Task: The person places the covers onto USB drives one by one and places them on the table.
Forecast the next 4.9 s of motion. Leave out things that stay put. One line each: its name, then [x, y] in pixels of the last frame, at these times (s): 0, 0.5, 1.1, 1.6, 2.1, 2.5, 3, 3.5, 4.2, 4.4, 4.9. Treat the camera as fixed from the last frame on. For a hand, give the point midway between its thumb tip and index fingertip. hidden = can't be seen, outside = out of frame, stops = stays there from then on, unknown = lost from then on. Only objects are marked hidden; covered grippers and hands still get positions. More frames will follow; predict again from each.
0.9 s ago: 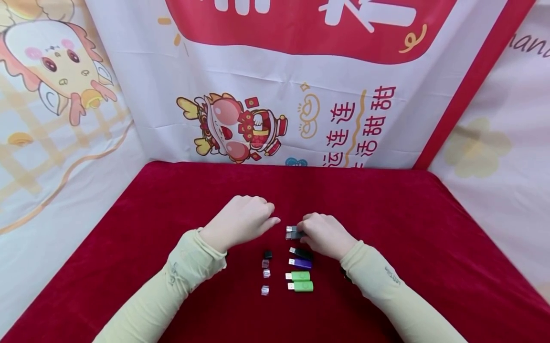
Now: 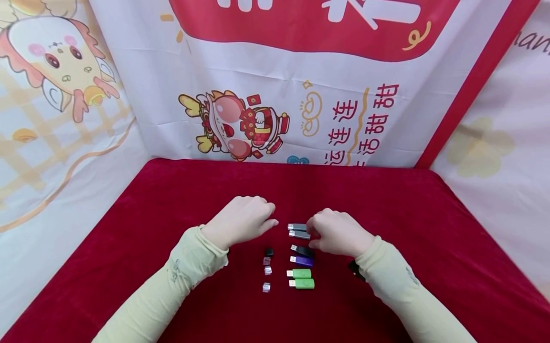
black USB drive: [302, 251] [302, 251] [302, 251] [300, 251] [300, 251] [301, 250] [301, 250] [302, 252] [300, 248] [300, 240] [309, 218]
right hand: [304, 240] [303, 250] [301, 252] [302, 252] [304, 250] [305, 251] [304, 251] [303, 253] [301, 251] [300, 244] [304, 223]

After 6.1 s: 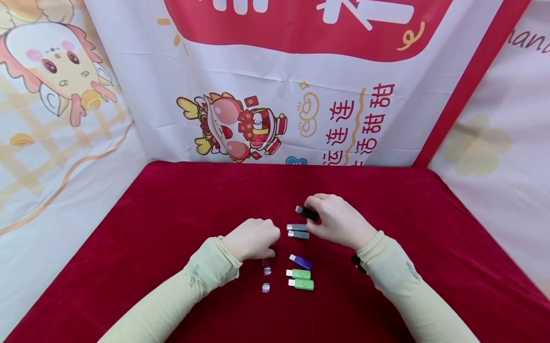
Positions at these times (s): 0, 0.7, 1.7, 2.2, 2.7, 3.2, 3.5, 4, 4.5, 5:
black USB cap: hidden [269, 249] [274, 239] [276, 224] [276, 219] [280, 212] [283, 210] [285, 213] [286, 215] [288, 217]
left hand: [266, 250] [262, 250] [267, 242] [271, 228] [272, 223] [274, 214] [279, 214] [280, 217] stops

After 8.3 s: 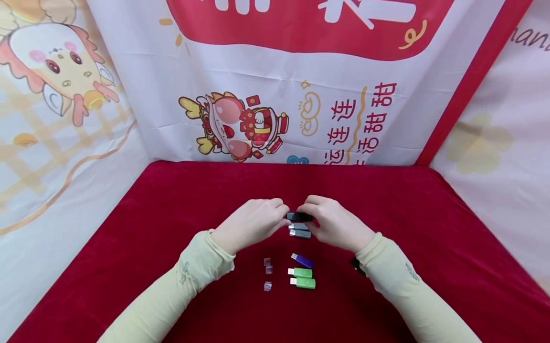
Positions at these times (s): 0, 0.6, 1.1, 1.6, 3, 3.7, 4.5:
black USB drive: [301, 217] [301, 216] [301, 218] [301, 218] [303, 227] [300, 239] [301, 241]
black USB cap: [290, 216] [290, 216] [291, 217] [291, 217] [293, 227] [292, 238] [292, 240]
left hand: [280, 221] [281, 221] [281, 222] [282, 223] [271, 223] stops
right hand: [296, 220] [296, 220] [296, 220] [296, 220] [300, 232] [299, 243] [301, 245]

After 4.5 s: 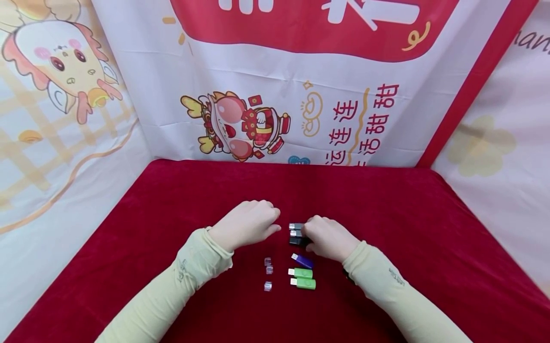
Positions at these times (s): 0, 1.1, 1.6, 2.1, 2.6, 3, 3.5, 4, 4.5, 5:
purple USB drive: [302, 260] [302, 260] [302, 260] [299, 258] [300, 256] [300, 258] [301, 256] [299, 250] [298, 245] [301, 235]
right hand: [301, 245] [304, 249] [303, 255] [303, 258] [304, 258] [304, 260] [304, 258] [301, 254] [296, 249] [295, 240]

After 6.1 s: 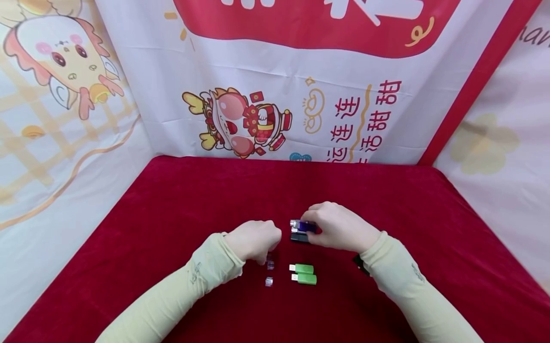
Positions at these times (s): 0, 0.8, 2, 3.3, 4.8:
clear USB cap: [270, 257] [270, 257] hidden [277, 218] [286, 225]
left hand: [257, 253] [262, 254] [268, 252] [271, 223] [278, 228]

